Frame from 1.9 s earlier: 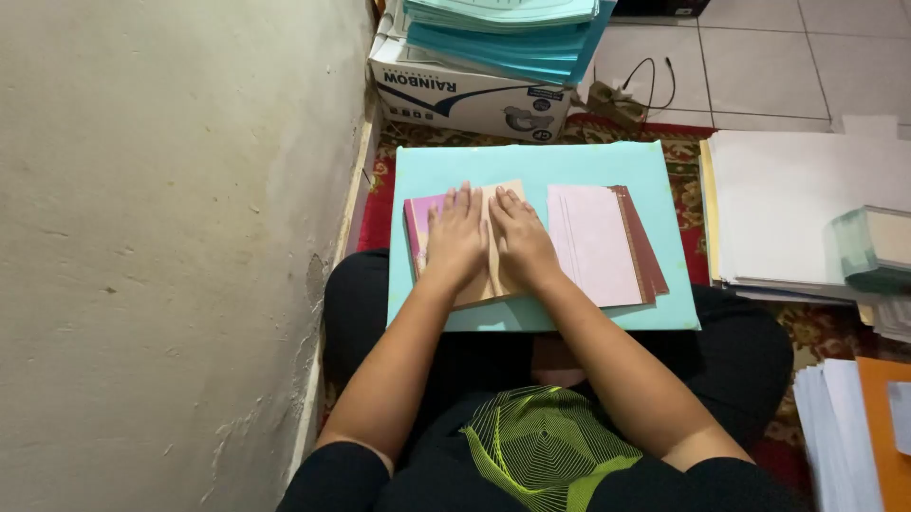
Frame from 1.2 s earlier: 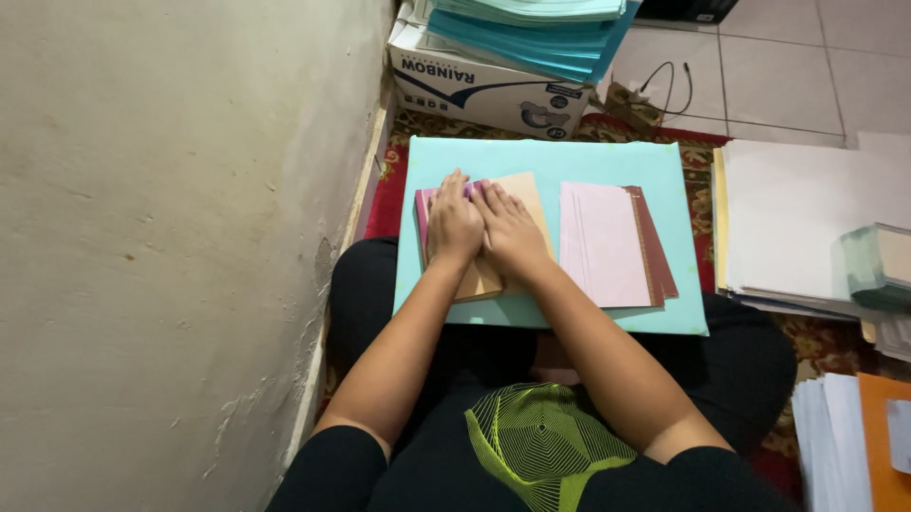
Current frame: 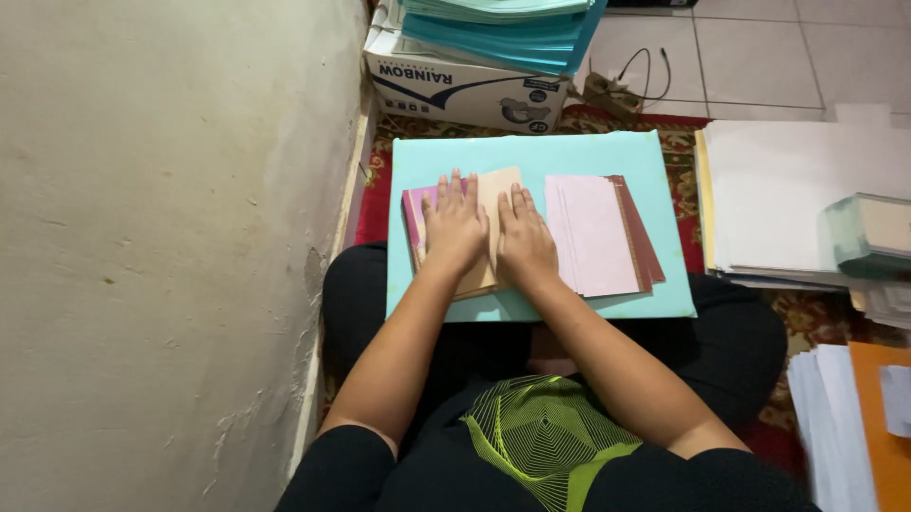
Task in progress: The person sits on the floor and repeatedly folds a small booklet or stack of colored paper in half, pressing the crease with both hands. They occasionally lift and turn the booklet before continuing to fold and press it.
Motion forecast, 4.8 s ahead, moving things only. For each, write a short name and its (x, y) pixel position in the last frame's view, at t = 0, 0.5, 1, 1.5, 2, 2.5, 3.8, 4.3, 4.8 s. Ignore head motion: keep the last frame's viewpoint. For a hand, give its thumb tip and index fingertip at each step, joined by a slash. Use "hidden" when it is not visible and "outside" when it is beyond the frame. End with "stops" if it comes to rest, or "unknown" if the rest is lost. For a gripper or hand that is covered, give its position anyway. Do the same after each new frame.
left hand: (480, 209)/(474, 178) (447, 233)/(424, 204) (486, 222)/(480, 191) (491, 243)/(484, 209) (484, 224)/(480, 189) (485, 250)/(485, 213) stops
right hand: (505, 229)/(501, 196) (495, 234)/(504, 201) (496, 237)/(500, 205) (496, 238)/(501, 206) (497, 238)/(502, 206) (496, 239)/(500, 206) (586, 270)/(596, 242) (583, 280)/(638, 243) (596, 280)/(660, 227)

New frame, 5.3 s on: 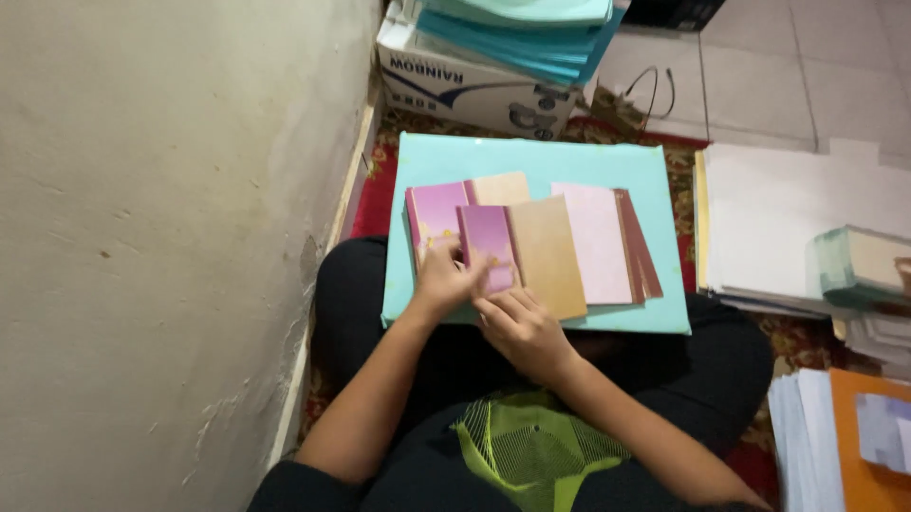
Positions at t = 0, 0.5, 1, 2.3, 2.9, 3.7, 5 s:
magenta and tan card: (521, 262) (481, 238) (475, 235) stops
left hand: (489, 254)/(477, 257) (433, 232)/(418, 226) (442, 233)/(409, 192) (449, 238)/(421, 203) (483, 237)/(479, 204) (486, 245)/(483, 208) (464, 214)/(461, 187)
right hand: (477, 317)/(471, 304) (494, 313)/(516, 246) (515, 290)/(531, 255) (480, 229)/(469, 194) (498, 233)/(493, 200) (497, 233)/(494, 199) (483, 237)/(468, 203)

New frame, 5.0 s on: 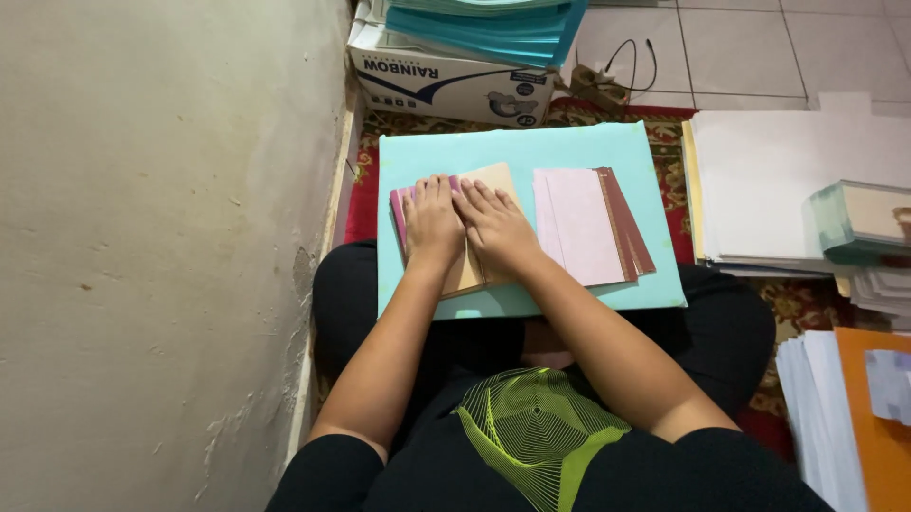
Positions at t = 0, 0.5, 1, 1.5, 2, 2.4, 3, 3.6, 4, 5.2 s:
magenta and tan card: hidden hidden hidden hidden hidden hidden (583, 227) (583, 227) (583, 227) (564, 230)
left hand: (449, 205)/(444, 178) (455, 207)/(445, 177) (480, 229)/(478, 196) (474, 244)/(463, 209) (472, 246)/(461, 209) (469, 214)/(463, 182) (467, 211)/(456, 180) (473, 232)/(468, 200) (473, 233)/(467, 200) (484, 238)/(476, 210)
right hand: (470, 226)/(452, 194) (487, 220)/(483, 190) (490, 220)/(484, 188) (489, 220)/(484, 189) (469, 211)/(462, 180) (482, 239)/(477, 207) (479, 233)/(482, 198) (514, 247)/(520, 211) (566, 280)/(633, 237) (562, 272)/(558, 251)

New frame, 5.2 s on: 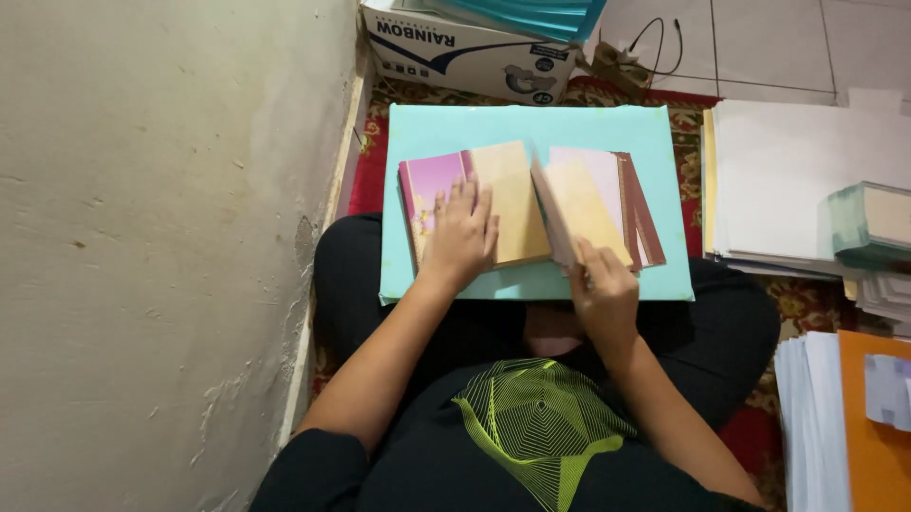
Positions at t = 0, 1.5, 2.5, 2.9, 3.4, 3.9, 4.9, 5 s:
magenta and tan card: (581, 216) (474, 207) (470, 212) stops
left hand: (498, 219)/(490, 190) (465, 207)/(447, 176) (454, 216)/(444, 191) (460, 212)/(446, 181) (453, 187)/(449, 162) (447, 191)/(446, 158) (457, 177)/(458, 158) (465, 177)/(460, 154)
right hand: (576, 260)/(574, 238) (478, 254)/(472, 208) (471, 248)/(501, 190) (472, 236)/(485, 196) (465, 218)/(459, 177) (464, 284)/(470, 219) (496, 205)/(498, 173) (504, 212)/(505, 172)

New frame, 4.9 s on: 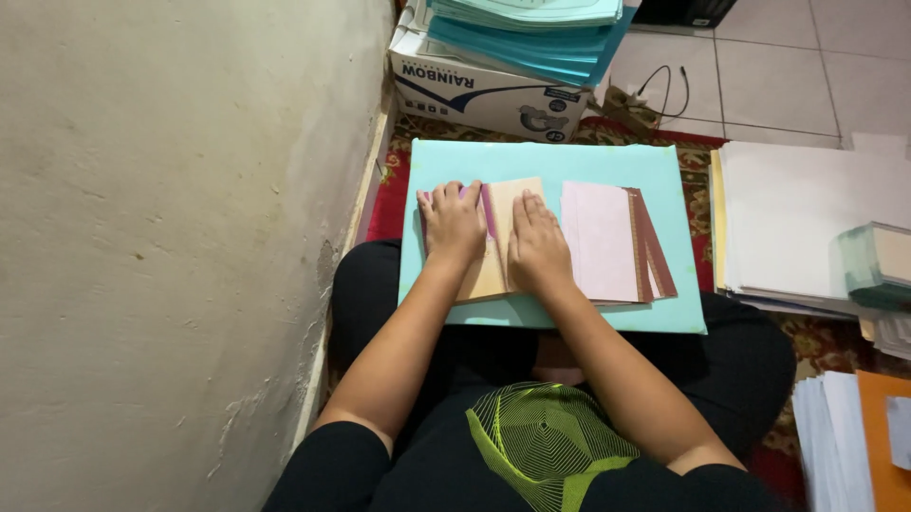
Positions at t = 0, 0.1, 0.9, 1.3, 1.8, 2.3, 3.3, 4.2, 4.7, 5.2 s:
magenta and tan card: hidden hidden hidden hidden hidden (609, 242) (609, 242) (610, 240) (505, 236) (495, 238)
left hand: (477, 204)/(478, 186) (485, 204)/(481, 183) (510, 220)/(497, 187) (512, 230)/(504, 196) (517, 237)/(505, 201) (516, 205)/(504, 174) (512, 252)/(502, 210) (509, 253)/(502, 217) (467, 230)/(457, 227) (460, 237)/(433, 206)
right hand: (514, 232)/(516, 202) (521, 238)/(522, 201) (530, 242)/(526, 201) (529, 242)/(527, 200) (526, 242)/(527, 200) (529, 239)/(530, 200) (611, 283)/(664, 255) (622, 278)/(647, 244) (467, 323)/(473, 286) (504, 287)/(531, 237)

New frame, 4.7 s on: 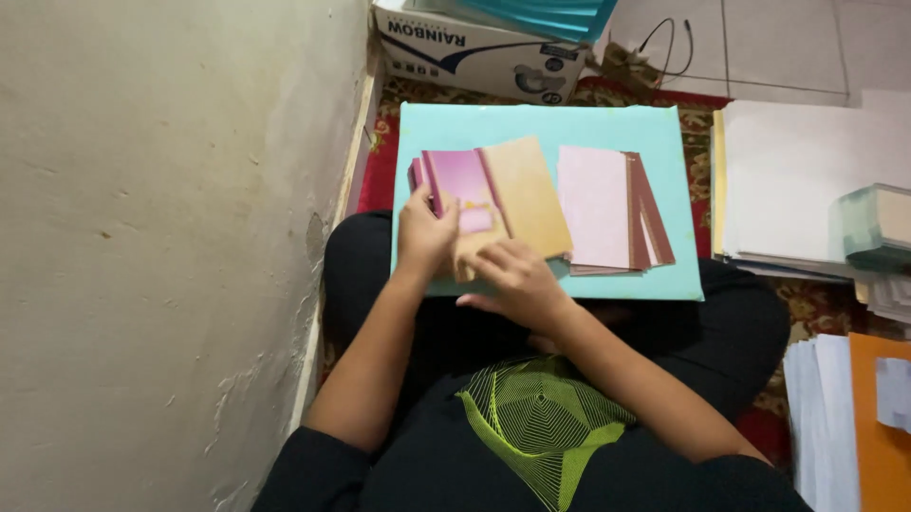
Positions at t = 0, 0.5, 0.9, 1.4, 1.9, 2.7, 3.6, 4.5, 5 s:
stack of magenta and tan cards: (480, 210) (480, 210) (480, 210) (480, 210) (480, 210) (480, 210) (480, 210) (480, 209) (451, 222)
magenta and tan card: (497, 206) (487, 208) (489, 211) (485, 210) (485, 210) (483, 211) (483, 210) (482, 208) (451, 220)
left hand: (457, 200)/(446, 198) (450, 208)/(421, 176) (451, 208)/(431, 177) (454, 211)/(430, 181) (460, 214)/(443, 189) (482, 232)/(474, 194) (487, 191)/(484, 163) (445, 190)/(404, 155) (404, 195)/(382, 190)
right hand: (458, 297)/(464, 260) (497, 260)/(523, 207) (511, 238)/(531, 206) (511, 235)/(527, 204) (496, 212)/(482, 188) (492, 230)/(476, 191) (501, 211)/(492, 160) (519, 207)/(544, 172) (478, 214)/(508, 180)

